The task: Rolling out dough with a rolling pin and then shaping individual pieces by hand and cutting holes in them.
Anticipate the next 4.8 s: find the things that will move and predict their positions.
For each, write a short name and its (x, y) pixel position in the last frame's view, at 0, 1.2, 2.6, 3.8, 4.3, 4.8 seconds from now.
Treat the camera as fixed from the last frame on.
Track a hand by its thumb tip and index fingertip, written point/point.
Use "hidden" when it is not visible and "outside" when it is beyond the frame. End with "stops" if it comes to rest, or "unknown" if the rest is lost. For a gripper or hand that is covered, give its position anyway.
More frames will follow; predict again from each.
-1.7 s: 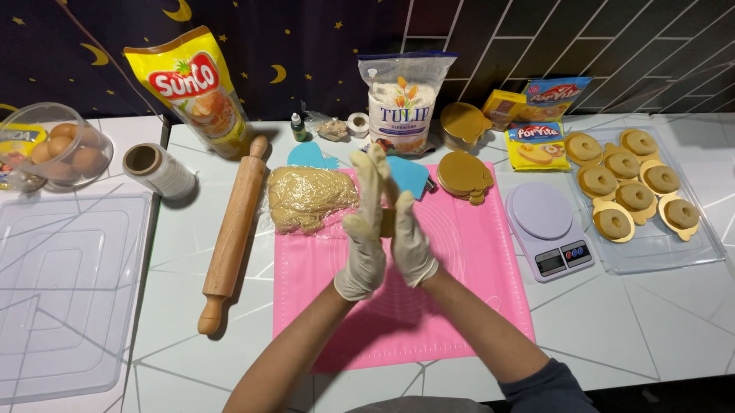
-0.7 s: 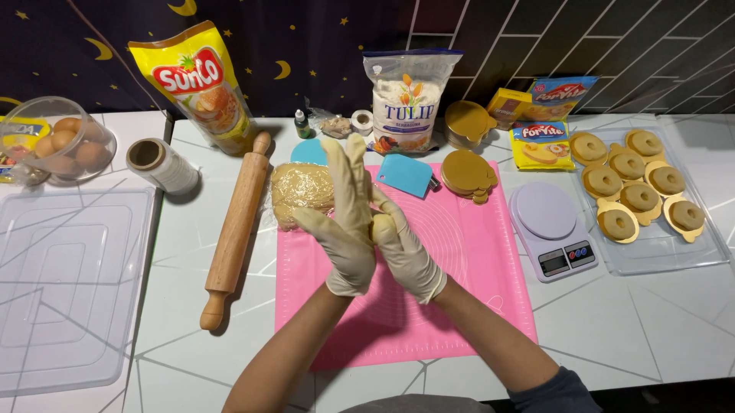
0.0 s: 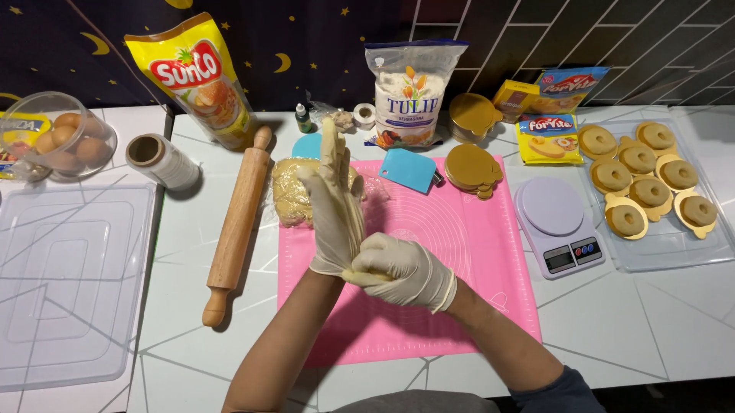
small round piece of dough: (365, 276) (403, 205) (405, 242) (399, 242) (409, 239) (402, 241)
left hand: (299, 165)/(326, 128) (426, 233)/(416, 178) (410, 279)/(411, 239) (376, 260)/(383, 227) (417, 274)/(416, 229) (398, 273)/(394, 231)
right hand: (349, 274)/(350, 276) (483, 161)/(434, 174) (441, 239)/(428, 211) (401, 266)/(394, 233) (440, 237)/(431, 212) (413, 262)/(398, 233)

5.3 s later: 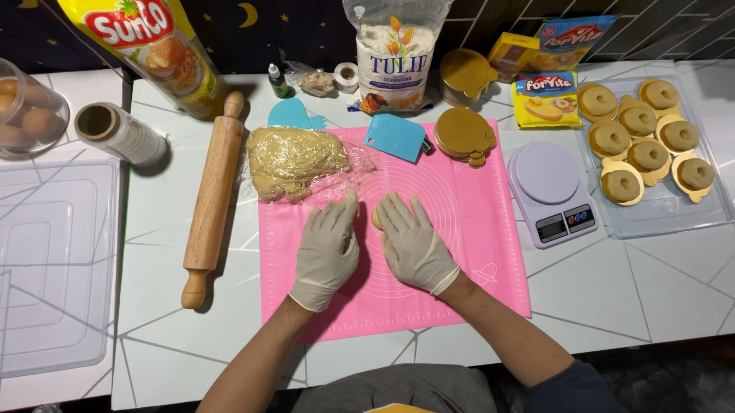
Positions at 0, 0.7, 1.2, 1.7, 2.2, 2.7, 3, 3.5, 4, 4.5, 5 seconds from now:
left hand: (352, 228)/(357, 194) (398, 255)/(402, 215) (415, 255)/(408, 207) (373, 232)/(379, 195) (350, 218)/(356, 195) (388, 241)/(392, 207) (383, 236)/(387, 203) (345, 223)/(355, 196) (367, 236)/(380, 204) (405, 257)/(408, 218) (411, 252)/(412, 211)
right hand: (384, 241)/(377, 209) (421, 217)/(404, 195) (430, 212)/(413, 189) (403, 232)/(390, 204) (375, 248)/(379, 212) (419, 215)/(407, 194) (405, 232)/(391, 208) (383, 254)/(373, 223) (384, 255)/(377, 232) (441, 212)/(424, 204) (476, 209)/(509, 170)

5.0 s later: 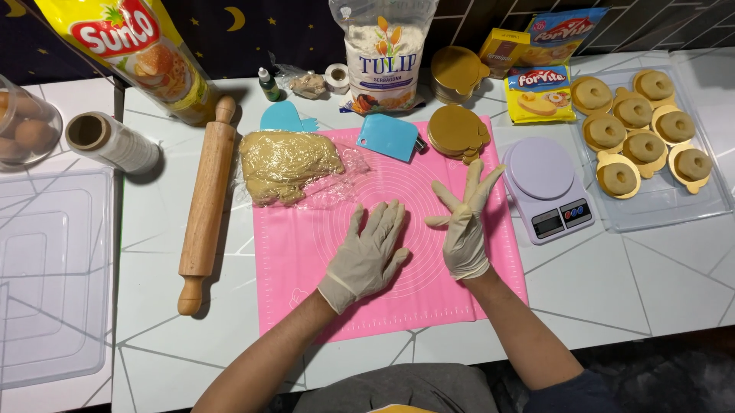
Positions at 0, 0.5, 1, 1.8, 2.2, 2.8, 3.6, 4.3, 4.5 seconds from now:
left hand: (406, 253)/(406, 211) (401, 244)/(397, 204) (361, 236)/(367, 210) (363, 234)/(364, 213) (373, 239)/(373, 209) (388, 249)/(384, 214) (360, 229)/(358, 207) (389, 245)/(387, 212) (394, 252)/(391, 214)
right hand: (467, 208)/(501, 168) (456, 206)/(441, 172) (391, 235)/(385, 208) (372, 245)/(371, 214) (387, 228)/(379, 208) (400, 235)/(385, 214) (375, 240)/(375, 213) (396, 250)/(388, 220) (405, 244)/(393, 222)

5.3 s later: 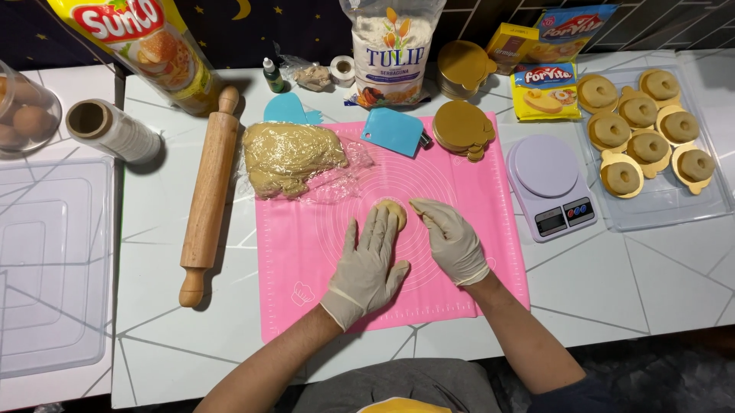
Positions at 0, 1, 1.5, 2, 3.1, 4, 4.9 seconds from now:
left hand: (407, 263)/(395, 216) (375, 241)/(371, 216) (370, 240)/(367, 219) (384, 241)/(381, 208) (423, 255)/(403, 208) (421, 270)/(407, 215) (355, 222)/(344, 186)
right hand: (425, 217)/(413, 205) (380, 237)/(378, 207) (378, 237)/(373, 209) (416, 209)/(407, 191) (424, 203)/(415, 193) (427, 205)/(416, 196) (395, 233)/(384, 214)

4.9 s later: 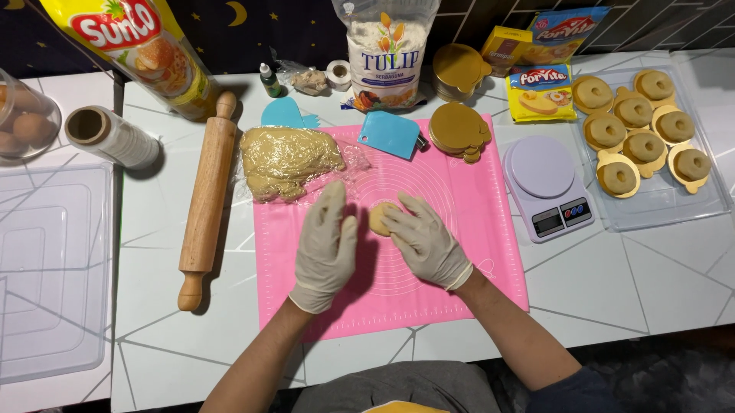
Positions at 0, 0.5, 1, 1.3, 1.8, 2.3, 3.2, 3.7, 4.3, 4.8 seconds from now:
left hand: (353, 224)/(341, 189) (362, 225)/(363, 201) (396, 259)/(390, 219) (405, 261)/(391, 220) (409, 251)/(391, 209) (394, 242)/(384, 204) (381, 236)/(375, 209) (409, 253)/(396, 209) (413, 254)/(403, 210) (409, 254)/(405, 214)
right hand: (393, 234)/(381, 216) (380, 253)/(371, 224) (427, 212)/(414, 200) (423, 210)/(410, 198) (426, 207)/(414, 195) (415, 214)/(404, 200) (385, 233)/(377, 205) (422, 203)/(412, 187) stops

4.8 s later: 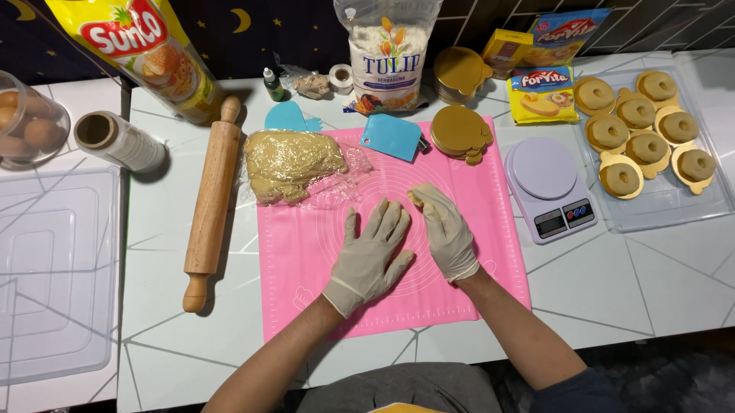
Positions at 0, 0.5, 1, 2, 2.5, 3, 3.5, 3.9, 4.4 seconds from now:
left hand: (412, 256)/(407, 217) (344, 224)/(347, 193) (345, 222)/(354, 208) (401, 264)/(398, 223) (410, 267)/(402, 220) (404, 256)/(397, 215) (340, 218)/(346, 199) (354, 221)/(360, 204) (358, 222)/(360, 200)
right hand: (427, 205)/(413, 192) (389, 253)/(384, 217) (374, 259)/(374, 225) (433, 210)/(418, 196) (434, 209)/(419, 196) (430, 211)/(415, 197) (385, 240)/(378, 211) (381, 233)/(375, 206) (378, 235)/(371, 212)

